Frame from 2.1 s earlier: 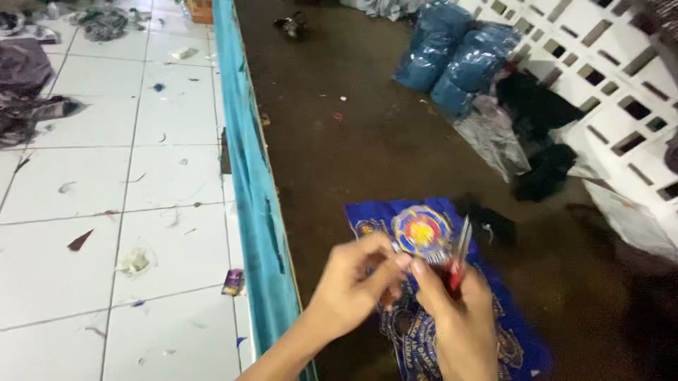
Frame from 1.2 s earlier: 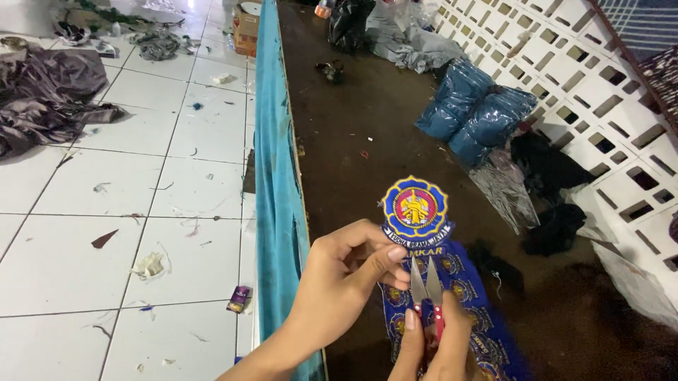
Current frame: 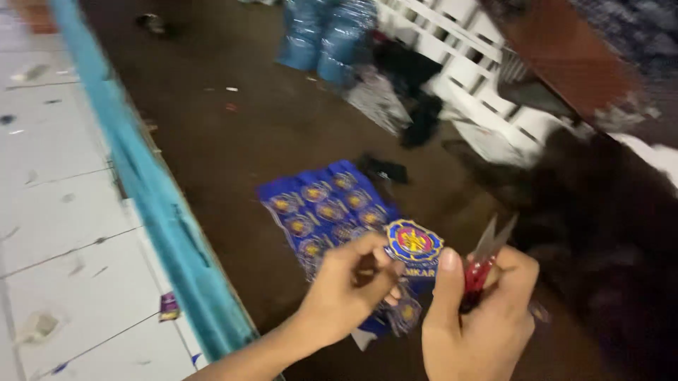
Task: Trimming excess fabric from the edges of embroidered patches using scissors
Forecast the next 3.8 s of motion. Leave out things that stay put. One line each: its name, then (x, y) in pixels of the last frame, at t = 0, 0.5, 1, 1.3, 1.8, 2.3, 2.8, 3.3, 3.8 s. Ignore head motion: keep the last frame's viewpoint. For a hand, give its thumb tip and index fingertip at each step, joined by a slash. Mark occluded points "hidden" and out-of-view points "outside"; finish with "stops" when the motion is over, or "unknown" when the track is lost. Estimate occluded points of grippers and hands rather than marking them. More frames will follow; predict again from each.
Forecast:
blue, red and yellow embroidered patch: (413, 247) outside outside outside (537, 365) (536, 366) (533, 364) (535, 367) (535, 369)
red-handled thread snips: (483, 262) outside outside outside outside outside outside outside outside
left hand: (398, 273)/(392, 272) outside outside outside (537, 378)/(541, 366) (542, 380)/(544, 367) (538, 373)/(540, 358) (541, 377)/(543, 364) (541, 380)/outside
right hand: (449, 260)/(480, 259) outside outside outside outside outside outside outside outside

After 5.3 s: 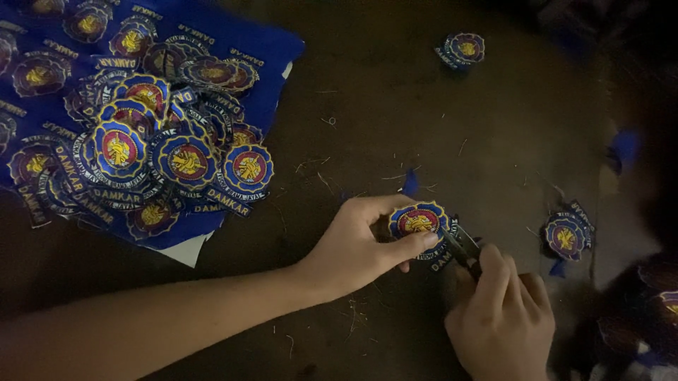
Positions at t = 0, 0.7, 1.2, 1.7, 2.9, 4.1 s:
left hand: (430, 244)/(432, 239) (432, 244)/(431, 240) (435, 253)/(427, 251) (435, 252)/(434, 238) stops
right hand: (468, 266)/(490, 251) (463, 265)/(490, 251) (463, 276)/(480, 251) (464, 280)/(474, 257) (462, 264)/(483, 250) (464, 272)/(480, 251)

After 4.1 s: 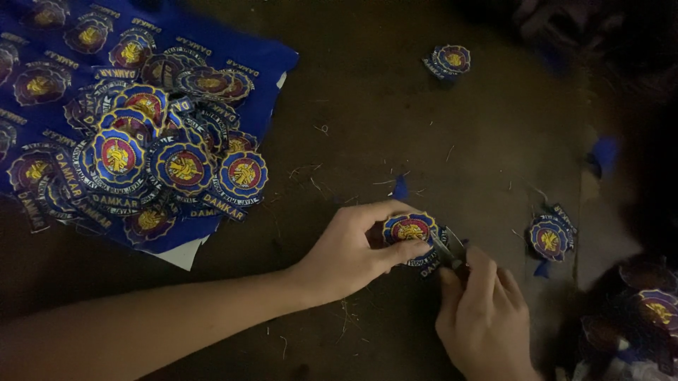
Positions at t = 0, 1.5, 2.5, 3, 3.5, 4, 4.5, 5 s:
blue, red and yellow embroidered patch: (413, 236) (400, 247) (430, 240) (413, 217) (418, 216) (416, 202) stops
red-handled thread snips: (454, 255) (471, 271) (487, 281) (476, 273) (441, 269) (450, 276) (431, 275) (434, 273)
left hand: (422, 253)/(425, 236) (414, 257)/(426, 234) (418, 280)/(416, 201) (408, 247)/(404, 193) (411, 247)/(406, 196) (401, 242)/(405, 207) (407, 248)/(407, 204) (407, 250)/(406, 204)
right hand: (455, 275)/(470, 254) (441, 272)/(437, 279) (446, 281)/(441, 275) (446, 273)/(478, 241) (431, 278)/(454, 263) (437, 278)/(473, 266) (425, 280)/(448, 256) (425, 279)/(448, 258)

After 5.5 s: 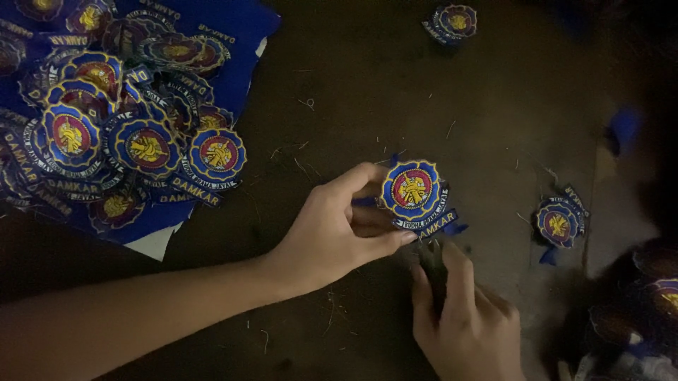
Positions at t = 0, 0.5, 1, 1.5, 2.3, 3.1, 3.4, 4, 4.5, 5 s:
blue, red and yellow embroidered patch: (415, 198) (414, 199) (405, 202) (405, 205) (407, 208) (414, 229) (411, 232) (412, 252) (407, 232) (391, 226)
red-handled thread snips: (432, 267) (429, 262) (428, 254) (429, 254) (428, 257) (477, 277) (473, 277) (514, 257) (476, 272) (478, 272)
left hand: (405, 246)/(404, 188) (404, 248)/(405, 191) (409, 249)/(416, 219) (404, 254)/(412, 225) (402, 253)/(413, 222) (395, 272)/(422, 242) (406, 267)/(426, 236) (410, 261)/(414, 258) (406, 246)/(417, 234) (387, 233)/(398, 225)
right hand: (427, 274)/(450, 245) (425, 277)/(447, 244) (430, 275)/(450, 241) (435, 274)/(449, 244) (437, 276)/(446, 244) (444, 264)/(438, 255) (439, 269)/(431, 260) (482, 246)/(466, 256) (438, 265)/(435, 261) (441, 262)/(436, 262)

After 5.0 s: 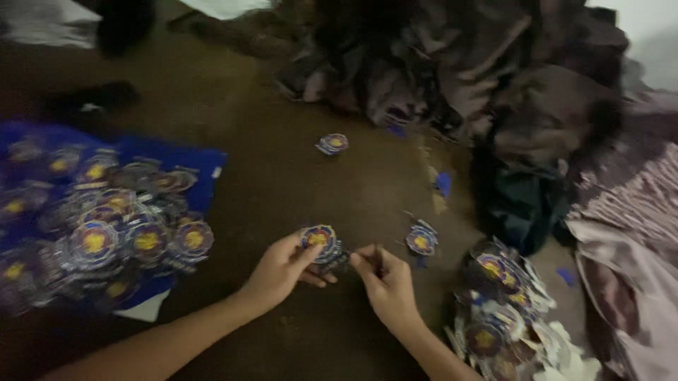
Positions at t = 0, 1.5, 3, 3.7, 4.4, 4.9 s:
red-handled thread snips: (379, 261) (353, 265) (357, 261) (353, 266) stops
left hand: (319, 250)/(327, 247) (334, 262)/(328, 249) (329, 257)/(326, 231) (328, 260)/(329, 240) stops
right hand: (356, 261)/(355, 264) (362, 265)/(350, 284) (360, 277)/(367, 258) (358, 276)/(361, 260) (358, 273)/(362, 255) (359, 280)/(361, 260)

